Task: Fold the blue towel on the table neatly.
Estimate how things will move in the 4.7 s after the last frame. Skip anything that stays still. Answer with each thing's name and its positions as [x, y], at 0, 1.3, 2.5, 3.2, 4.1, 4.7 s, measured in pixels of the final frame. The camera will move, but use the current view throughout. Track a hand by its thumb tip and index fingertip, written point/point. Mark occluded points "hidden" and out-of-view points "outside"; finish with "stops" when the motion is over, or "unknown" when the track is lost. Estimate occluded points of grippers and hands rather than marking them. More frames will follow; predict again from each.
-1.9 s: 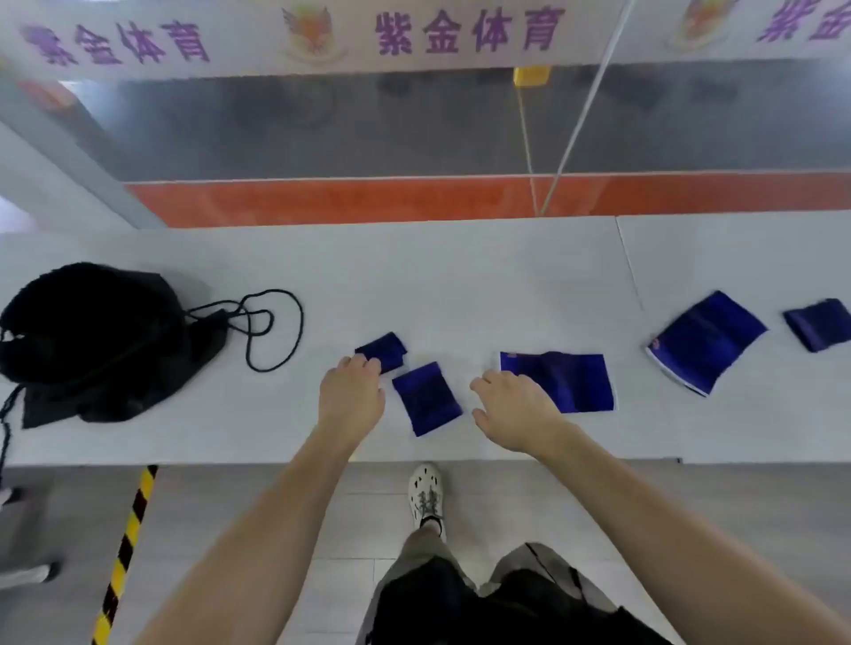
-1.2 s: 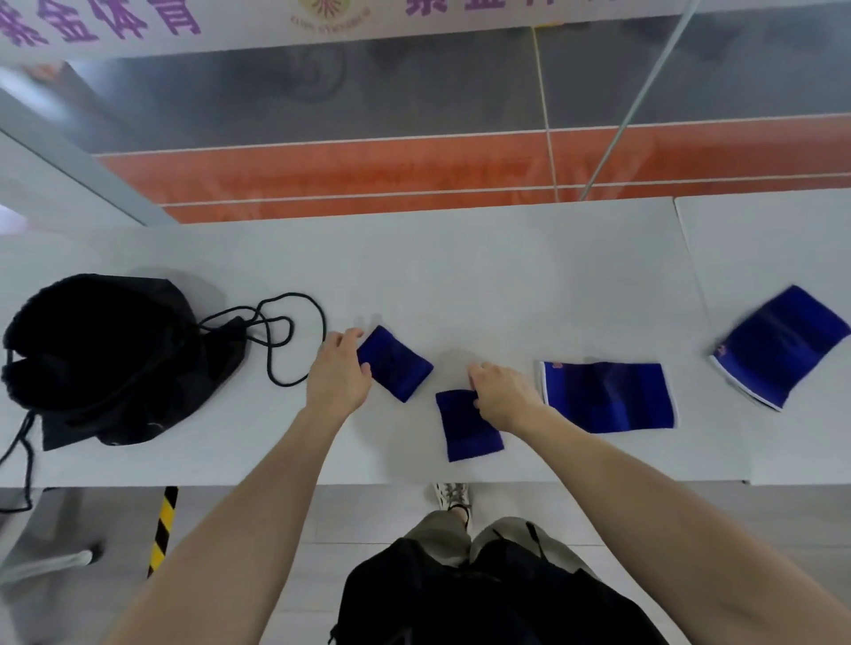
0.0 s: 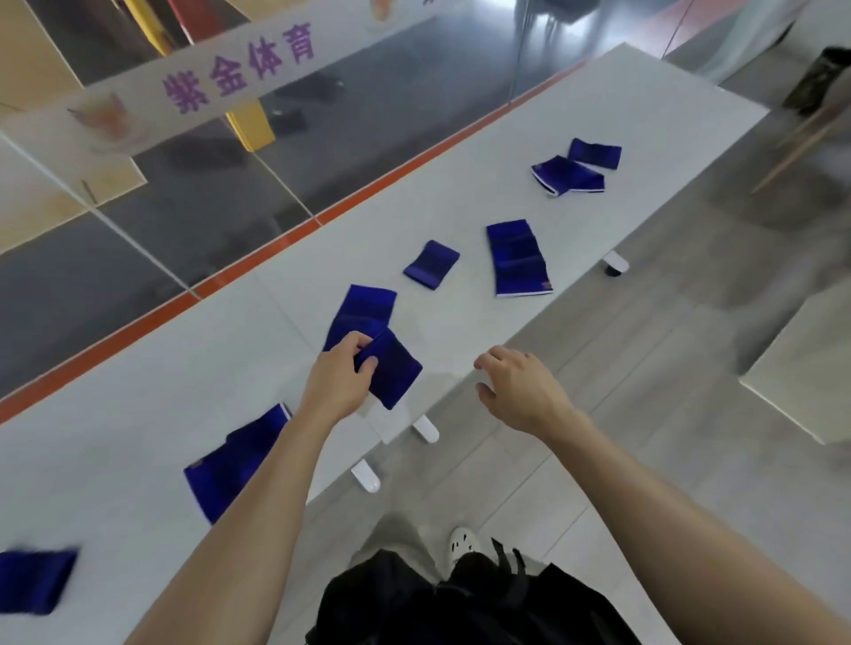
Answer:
small blue wristband: [388, 367] [399, 271] [420, 229] [430, 266] [408, 277] [286, 394]
small blue wristband: [432, 263] [428, 267] [439, 250] [430, 272] [408, 283] [290, 397]
left hand: [371, 356]/[372, 348] [377, 280]/[379, 276] [408, 231]/[394, 228] [415, 283]/[406, 290] [390, 283]/[368, 282] [292, 403]/[279, 392]
right hand: [483, 382]/[481, 370] [426, 250]/[416, 253] [432, 227]/[420, 228] [444, 257]/[442, 251] [420, 272]/[420, 271] [284, 391]/[302, 379]

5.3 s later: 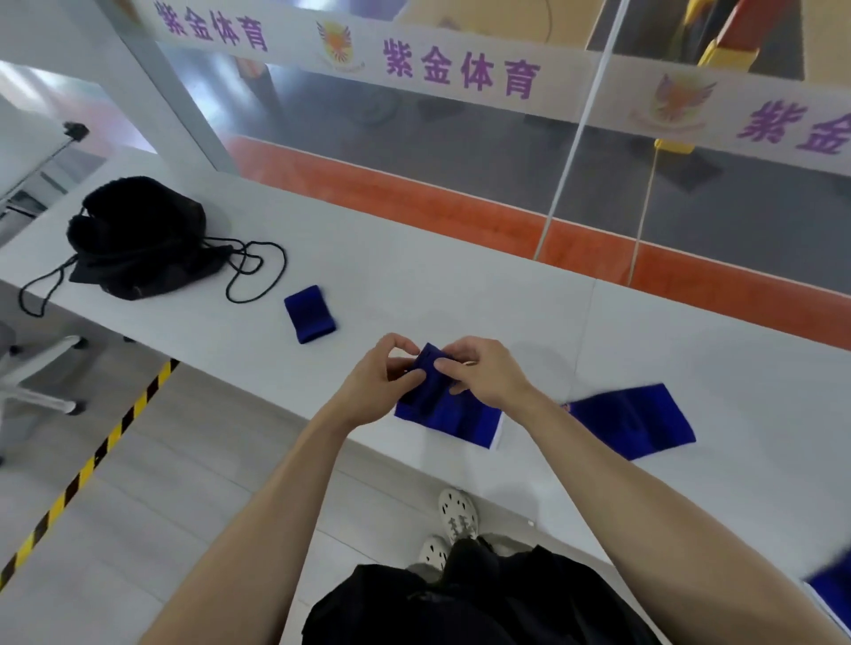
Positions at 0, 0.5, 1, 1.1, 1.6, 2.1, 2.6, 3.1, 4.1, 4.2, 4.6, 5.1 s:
small blue wristband: [429, 368] [395, 336] [291, 289] [281, 288] [332, 296] [335, 293] [330, 295] [330, 295] hidden hidden hidden hidden
blue elastic hand support: [310, 314] [310, 314] [316, 330] [312, 324] [394, 344] [392, 345] [450, 342] [632, 481] outside outside outside outside
small blue wristband: [429, 371] [395, 337] [291, 290] [280, 289] [332, 297] [335, 294] [330, 295] [330, 295] hidden hidden hidden hidden
left hand: [419, 371]/[416, 358] [390, 336]/[379, 322] [280, 296]/[270, 297] [273, 291]/[265, 293] [323, 297]/[323, 292] [330, 292]/[340, 291] [446, 327]/[449, 326] [641, 467]/[640, 462] outside outside outside outside
right hand: [439, 360]/[442, 354] [399, 309]/[401, 314] [324, 324]/[320, 308] [311, 330]/[308, 311] [391, 351]/[404, 331] [392, 341]/[411, 327] [475, 381]/[494, 368] outside outside outside outside outside

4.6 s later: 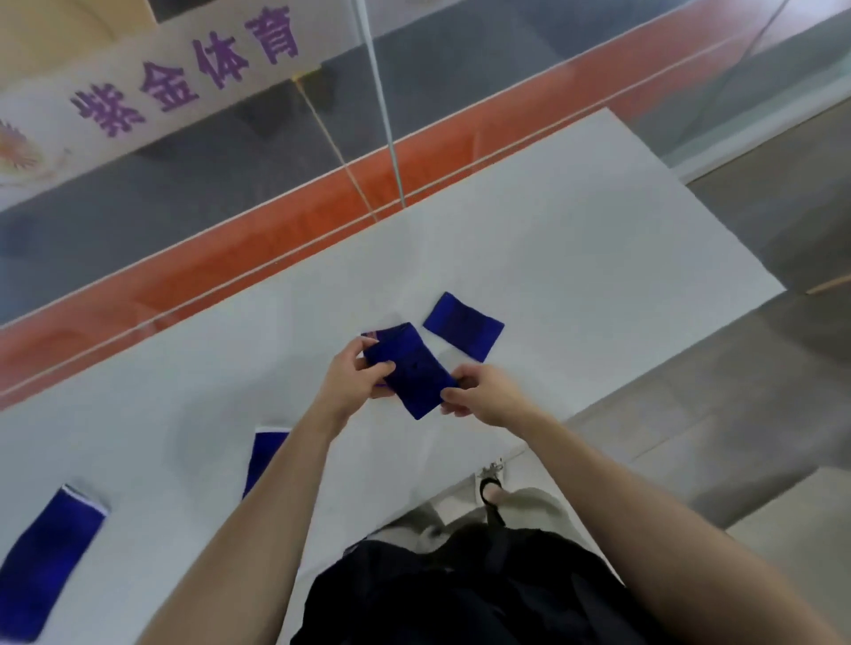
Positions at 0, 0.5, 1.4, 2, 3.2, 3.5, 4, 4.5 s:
blue elastic hand support: [411, 370] [437, 355] [459, 337] [458, 355] [466, 333] [464, 328] [462, 334] [460, 339]
left hand: [389, 366]/[386, 354] [411, 349]/[408, 342] [424, 328]/[420, 305] [422, 342]/[427, 335] [438, 321]/[429, 317] [434, 322]/[429, 318] [443, 312]/[433, 296] [446, 330]/[441, 311]
right hand: [447, 394]/[447, 394] [474, 367]/[471, 364] [483, 354]/[487, 338] [484, 362]/[480, 362] [486, 343]/[487, 339] [489, 338]/[496, 335] [483, 335]/[485, 321] [484, 332]/[491, 326]

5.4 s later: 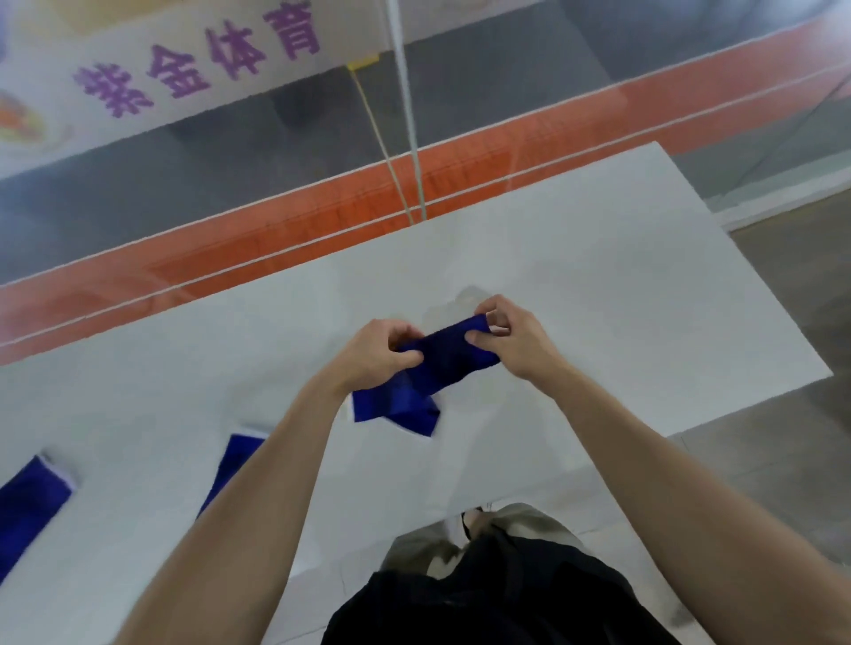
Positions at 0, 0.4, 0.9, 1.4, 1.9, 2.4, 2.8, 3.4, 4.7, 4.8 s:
blue elastic hand support: [447, 354] [251, 468] outside outside outside outside outside outside outside outside
blue elastic hand support: [447, 354] [246, 473] outside outside outside outside outside outside stops
left hand: [413, 355]/[425, 344] [227, 487]/[232, 478] outside outside outside outside outside outside outside outside
right hand: [469, 334]/[477, 323] [271, 425]/[258, 417] outside outside outside outside outside outside outside outside

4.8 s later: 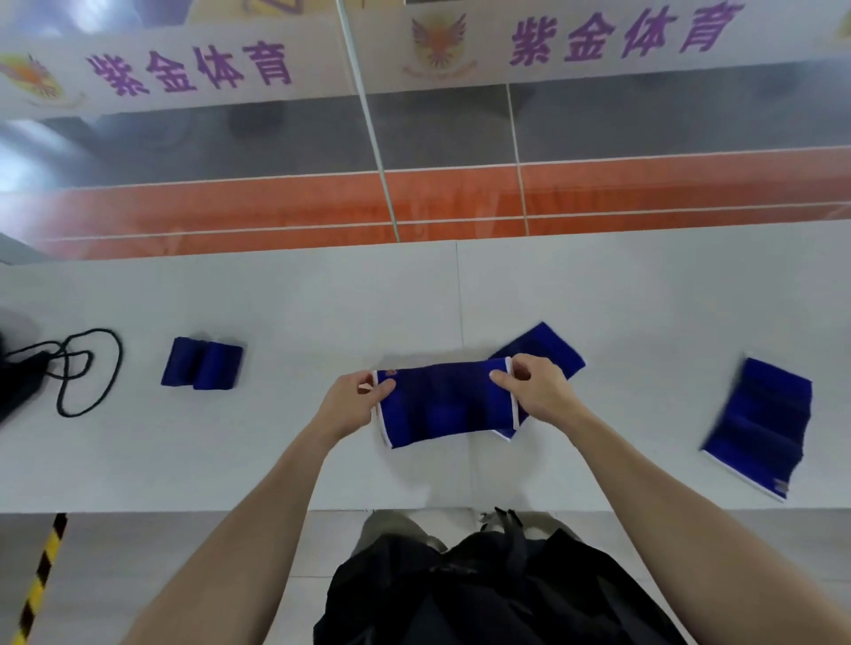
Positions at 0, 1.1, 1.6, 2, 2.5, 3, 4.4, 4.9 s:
blue sleeve with white trim: [445, 400] [520, 377] [518, 379] [520, 380] [520, 387] [503, 383] [324, 378] [343, 373]
blue sleeve with white trim: [536, 364] [536, 364] [520, 381] [522, 382] [523, 388] [504, 385] [324, 378] [342, 373]
left hand: [390, 380]/[386, 394] [462, 405]/[462, 405] [459, 403]/[447, 400] [471, 404]/[459, 389] [477, 377]/[474, 375] [477, 375]/[470, 376] [298, 345]/[300, 324] [322, 357]/[322, 331]
right hand: [496, 372]/[521, 386] [562, 332]/[560, 333] [558, 337]/[562, 339] [547, 347]/[545, 326] [534, 360]/[513, 354] [513, 371]/[521, 367] [333, 348]/[337, 359] [342, 338]/[352, 340]

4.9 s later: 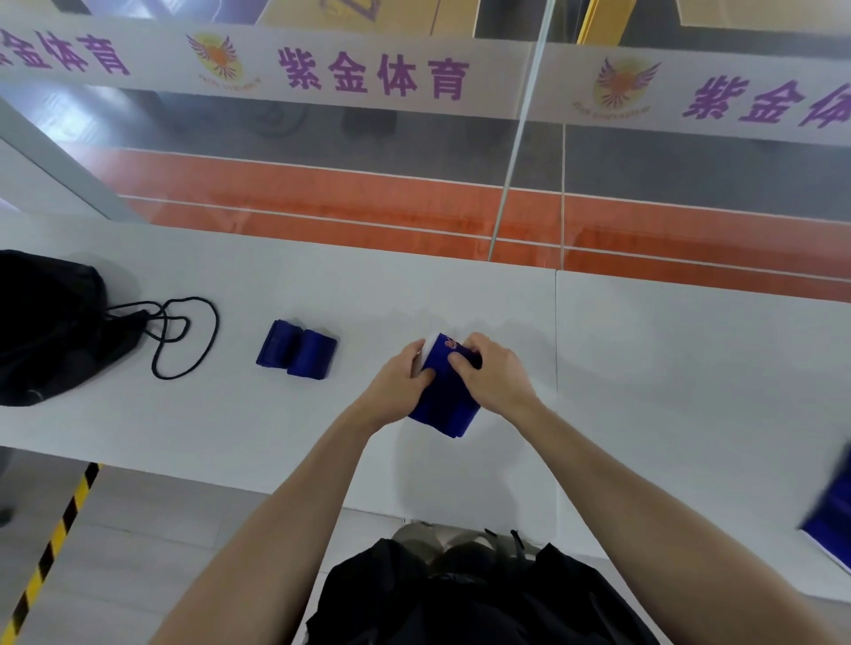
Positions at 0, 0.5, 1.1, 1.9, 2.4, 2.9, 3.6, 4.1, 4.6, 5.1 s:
blue sleeve with white trim: [448, 386] [388, 362] [378, 362] [358, 350] stops
blue sleeve with white trim: [448, 386] [388, 362] [378, 361] [358, 350] stops
blue ankle sleeve with white trim: [831, 521] [831, 521] [831, 521] [831, 521] [831, 521] [831, 521] outside outside outside outside
left hand: [432, 367]/[430, 340] [324, 358]/[321, 340] [303, 382]/[309, 349] [407, 361]/[411, 350] [608, 458]/[620, 440] [779, 559]/[778, 531] outside outside outside outside
right hand: [455, 352]/[463, 355] [388, 361]/[422, 327] [352, 391]/[359, 354] [478, 412]/[488, 395] [686, 556]/[702, 537] outside outside outside outside outside

